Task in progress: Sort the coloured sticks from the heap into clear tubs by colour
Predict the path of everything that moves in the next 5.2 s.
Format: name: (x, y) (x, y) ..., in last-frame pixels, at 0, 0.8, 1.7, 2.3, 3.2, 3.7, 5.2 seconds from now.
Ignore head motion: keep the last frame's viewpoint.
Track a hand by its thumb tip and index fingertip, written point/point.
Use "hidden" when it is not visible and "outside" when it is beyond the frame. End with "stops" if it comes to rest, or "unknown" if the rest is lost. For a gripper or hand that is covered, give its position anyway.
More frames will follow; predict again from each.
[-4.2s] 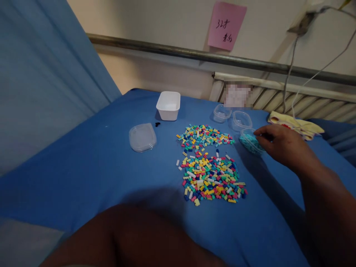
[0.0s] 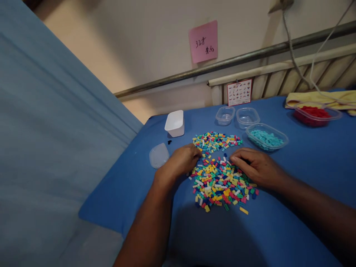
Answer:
left hand: (195, 157)/(201, 159) (192, 160)/(198, 161) (190, 148)/(194, 147) (193, 152)/(196, 156) (259, 129)/(265, 126) (215, 146)/(222, 144) (213, 155)/(218, 149)

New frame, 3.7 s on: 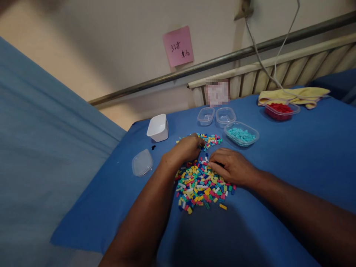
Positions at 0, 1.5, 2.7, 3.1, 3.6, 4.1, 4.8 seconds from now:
light blue stick: hidden hidden hidden (206, 150) (231, 123) hidden hidden
left hand: (198, 149)/(204, 147) (196, 158)/(200, 152) (201, 154)/(204, 154) (202, 153)/(207, 154) (228, 125)/(233, 124) (198, 146)/(200, 148) (205, 146)/(206, 148)

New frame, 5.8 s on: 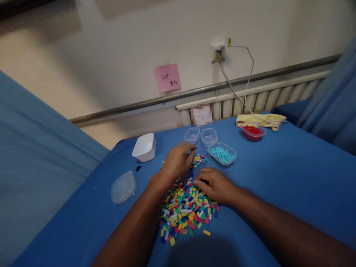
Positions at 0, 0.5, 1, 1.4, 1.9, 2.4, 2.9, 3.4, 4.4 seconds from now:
left hand: (195, 152)/(198, 149) (156, 165)/(162, 163) (161, 167)/(169, 161) (148, 163)/(157, 163) (150, 163)/(157, 164) (176, 172)/(173, 163) (179, 166)/(178, 158) (188, 182)/(194, 169) (171, 174)/(178, 166)

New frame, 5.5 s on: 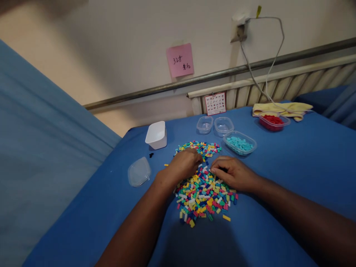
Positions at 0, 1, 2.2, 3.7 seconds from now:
light blue stick: (201, 161) (226, 131) hidden hidden
left hand: (197, 162)/(199, 164) (222, 134)/(226, 131) (200, 157)/(203, 157) (202, 156)/(206, 157)

